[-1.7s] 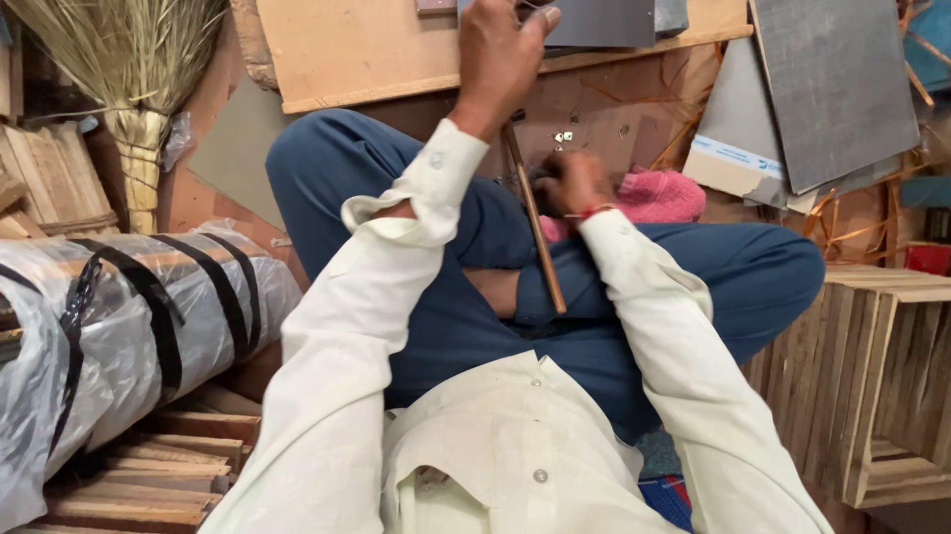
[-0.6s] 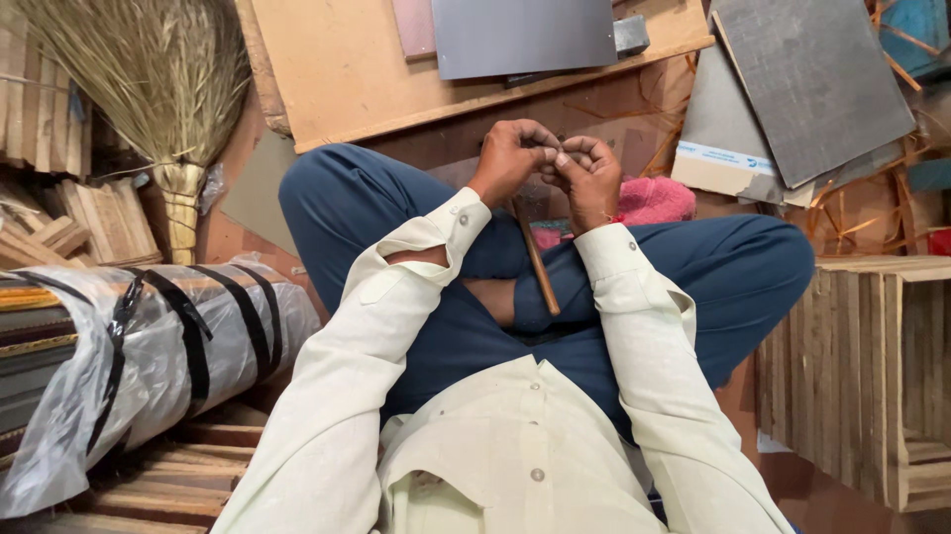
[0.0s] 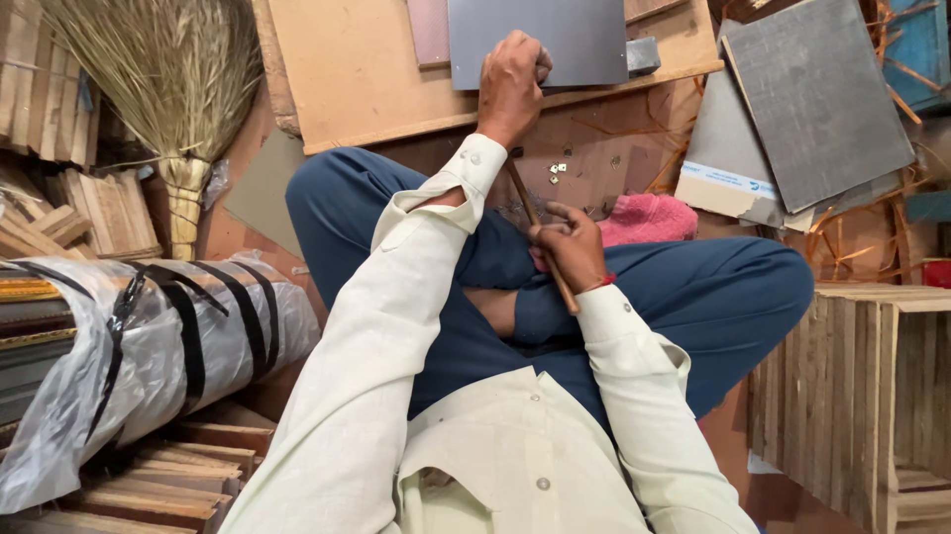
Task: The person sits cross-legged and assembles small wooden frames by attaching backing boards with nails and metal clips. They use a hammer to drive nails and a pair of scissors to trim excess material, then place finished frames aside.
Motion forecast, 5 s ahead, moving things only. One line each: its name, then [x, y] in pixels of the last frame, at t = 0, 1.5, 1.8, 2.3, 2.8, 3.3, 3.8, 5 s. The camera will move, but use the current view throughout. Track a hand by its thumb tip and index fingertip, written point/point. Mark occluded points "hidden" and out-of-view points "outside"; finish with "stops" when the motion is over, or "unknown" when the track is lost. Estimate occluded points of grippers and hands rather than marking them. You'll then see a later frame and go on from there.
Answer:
wooden-handled hammer: [535, 220] [597, 147] [602, 131] [586, 146] [589, 148] [588, 143] [631, 121] [544, 235]
frame with dark gray backing: [542, 30] [542, 30] [542, 30] [542, 30] [542, 30] [522, 30] [520, 41] outside
left hand: [534, 65]/[542, 67] [538, 66]/[545, 70] [535, 68]/[541, 62] [542, 71]/[546, 73] [531, 74]/[531, 71] [524, 68]/[518, 79] [522, 67]/[509, 80] [505, 34]/[497, 45]
right hand: [535, 231]/[542, 208] [604, 221]/[614, 197] [610, 216]/[620, 192] [605, 217]/[613, 194] [598, 218]/[609, 201] [603, 215]/[610, 198] [608, 214]/[621, 190] [565, 245]/[556, 235]

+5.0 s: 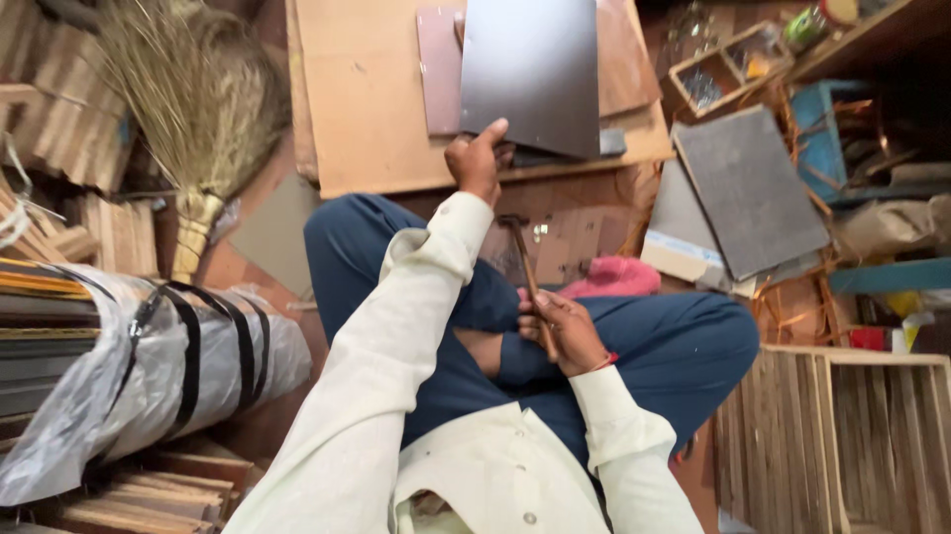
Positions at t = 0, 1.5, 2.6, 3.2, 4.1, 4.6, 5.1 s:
open wooden frame: hidden hidden hidden [864, 448] [740, 173] [597, 88] [511, 64]
left hand: [501, 118]/[494, 126] [385, 147]/[377, 137] [434, 200]/[422, 198] [481, 275]/[455, 257] [589, 220]/[592, 216] [463, 134]/[476, 136] [409, 131]/[411, 130]
right hand: [546, 299]/[536, 290] outside [528, 161]/[527, 130] [801, 424]/[814, 424] [654, 276]/[659, 248] [666, 208]/[669, 193] [617, 140]/[618, 138]

